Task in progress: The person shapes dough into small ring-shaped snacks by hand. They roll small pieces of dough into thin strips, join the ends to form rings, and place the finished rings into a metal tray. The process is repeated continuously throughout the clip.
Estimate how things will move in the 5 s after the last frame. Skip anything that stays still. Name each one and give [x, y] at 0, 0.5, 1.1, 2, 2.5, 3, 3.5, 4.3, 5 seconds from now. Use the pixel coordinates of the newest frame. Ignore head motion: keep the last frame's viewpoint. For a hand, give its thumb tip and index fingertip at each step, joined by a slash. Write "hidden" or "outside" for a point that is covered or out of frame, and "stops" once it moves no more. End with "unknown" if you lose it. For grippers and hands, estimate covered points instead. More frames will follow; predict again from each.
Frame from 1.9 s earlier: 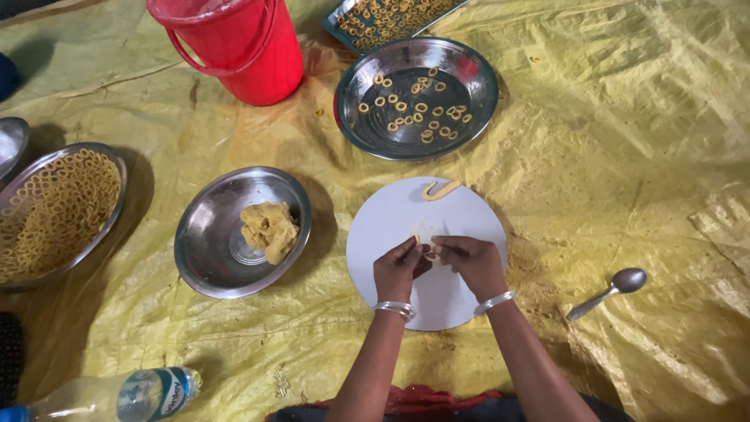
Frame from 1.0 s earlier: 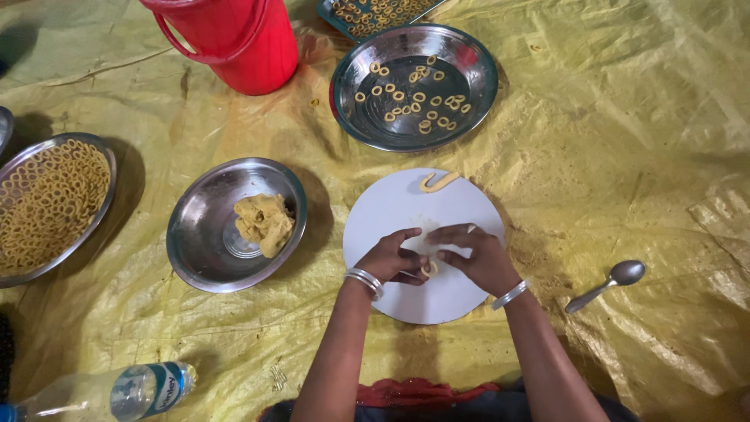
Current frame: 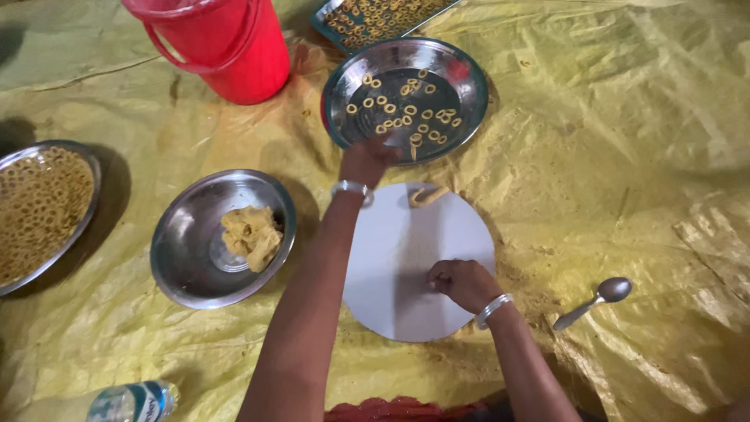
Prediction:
thick dough piece: [429, 197] [429, 197] [449, 201] [388, 173] [418, 179] [408, 173] stops
left hand: [400, 153]/[393, 136] [426, 224]/[425, 199] [443, 207]/[442, 209] [401, 182]/[390, 181] [407, 192]/[402, 189] [417, 214]/[411, 186] [424, 290]/[430, 273] [460, 268]/[446, 216] [458, 235]/[429, 191]
right hand: [434, 285]/[430, 280] [440, 262]/[440, 254] [452, 249]/[451, 236] [442, 249]/[444, 238] [427, 256]/[425, 244] [462, 237]/[460, 218] [472, 236]/[471, 214] [477, 232]/[477, 216] [477, 232]/[481, 214]

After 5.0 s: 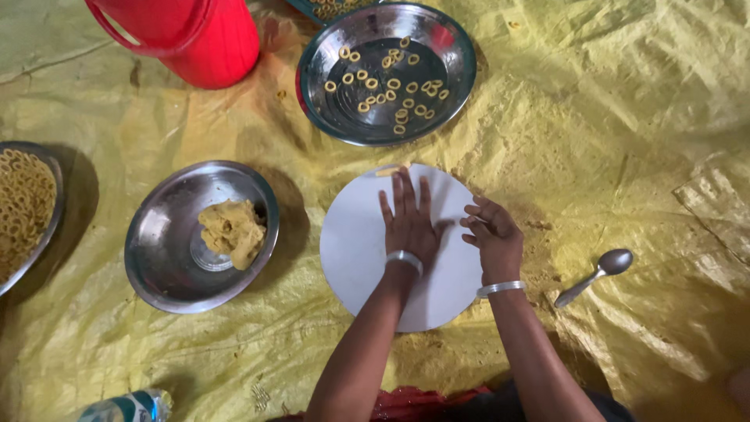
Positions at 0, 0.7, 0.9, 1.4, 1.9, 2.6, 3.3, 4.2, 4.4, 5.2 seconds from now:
thin dough strip: hidden [390, 249] [386, 258] [387, 250] [386, 261] [383, 279] [378, 244] [432, 259] [417, 282] [426, 267]
left hand: [453, 226]/[420, 181] [456, 212]/[425, 168] [458, 247]/[431, 200] [450, 212]/[418, 174] [446, 260]/[417, 213] [459, 275]/[424, 227] [454, 217]/[425, 172] [429, 249]/[408, 207] [423, 294]/[398, 246] [423, 267]/[412, 224]
right hand: [473, 222]/[476, 202] [472, 225]/[479, 205] [476, 224]/[486, 203] [476, 227]/[489, 204] [478, 228]/[496, 202] [480, 225]/[499, 204] [488, 223]/[517, 214] [494, 225]/[492, 222] [486, 228]/[491, 227] [487, 232]/[495, 227]

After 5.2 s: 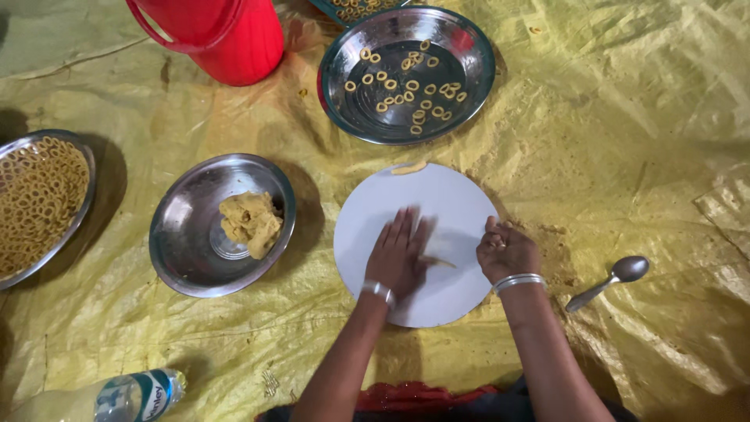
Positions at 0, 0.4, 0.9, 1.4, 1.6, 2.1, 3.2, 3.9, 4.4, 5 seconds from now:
thin dough strip: [434, 260] [430, 270] [441, 249] [428, 245] [427, 243] [429, 231] [422, 256] [402, 251] [406, 247] [415, 248]
left hand: [431, 260]/[422, 217] [432, 284]/[413, 237] [433, 231]/[406, 193] [421, 254]/[399, 218] [421, 253]/[399, 216] [433, 237]/[404, 194] [413, 279]/[390, 241] [487, 223]/[459, 173] [486, 212]/[450, 166] [440, 209]/[404, 166]
right hand: [496, 229]/[504, 225] [495, 231]/[503, 226] [496, 229]/[505, 224] [494, 231]/[505, 224] [495, 230]/[505, 224] [494, 230]/[505, 224] [493, 231]/[504, 225] [580, 221]/[582, 221] [544, 224]/[545, 220] [536, 227]/[536, 221]

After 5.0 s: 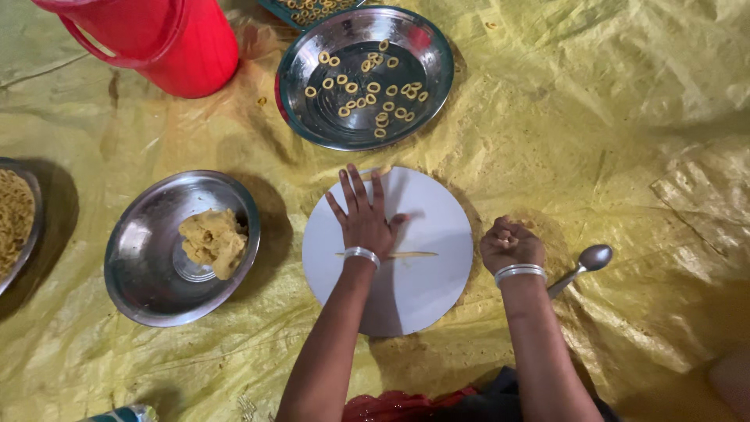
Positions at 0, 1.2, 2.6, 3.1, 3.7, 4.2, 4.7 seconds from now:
thin dough strip: [389, 254] [396, 262] [387, 253] [393, 268] [397, 271] [402, 267] [393, 249]
left hand: [411, 213]/[372, 171] [394, 231]/[360, 190] [348, 256]/[344, 235] [406, 277]/[382, 223] [411, 283]/[379, 234] [410, 268]/[380, 220] [382, 216]/[345, 180]
right hand: [509, 224]/[508, 218] [498, 226]/[500, 221] stops

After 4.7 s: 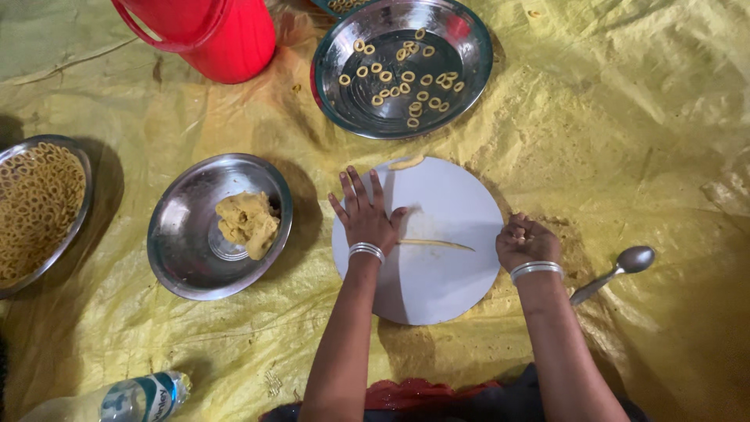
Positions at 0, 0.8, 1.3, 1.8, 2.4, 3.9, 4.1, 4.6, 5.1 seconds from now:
thin dough strip: [416, 241] [428, 237] [426, 239] [430, 238] [419, 255] [419, 258] [415, 231] [417, 260] [420, 252]
left hand: [406, 208]/[370, 171] [441, 246]/[417, 214] [439, 249]/[412, 217] [443, 256]/[421, 216] [482, 303]/[463, 242] [419, 254]/[386, 210] [408, 203]/[377, 166] [472, 287]/[452, 228] [481, 265]/[458, 210]

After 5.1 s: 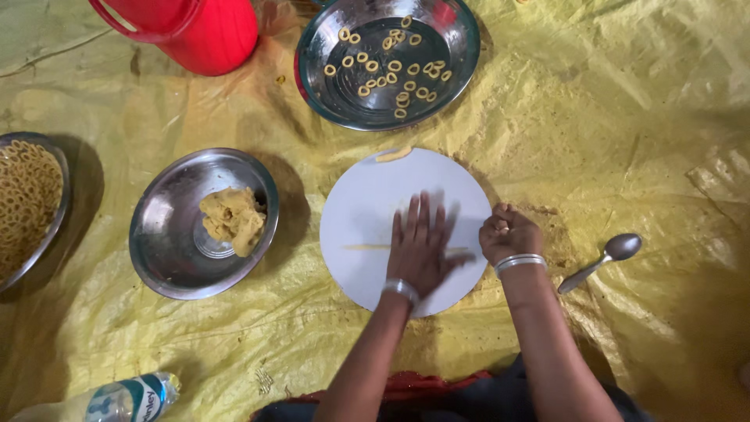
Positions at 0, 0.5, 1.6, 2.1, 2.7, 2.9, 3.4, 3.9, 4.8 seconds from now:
thin dough strip: [408, 247] [413, 244] [402, 242] [403, 241] [408, 257] [411, 235] [409, 268] [408, 251] [388, 273]
left hand: [468, 259]/[445, 204] [420, 214]/[378, 178] [483, 225]/[453, 174] [484, 216]/[457, 168] [464, 248]/[429, 204] [462, 200]/[431, 153] [432, 268]/[395, 221] [422, 231]/[389, 187] [382, 304]/[375, 295]
right hand: [502, 211]/[509, 207] [504, 212]/[509, 207] [516, 210]/[521, 207] [514, 211]/[518, 207] [514, 211]/[516, 207] [514, 208]/[516, 205] [511, 213]/[514, 208] [509, 213]/[518, 205] [440, 265]/[439, 249]

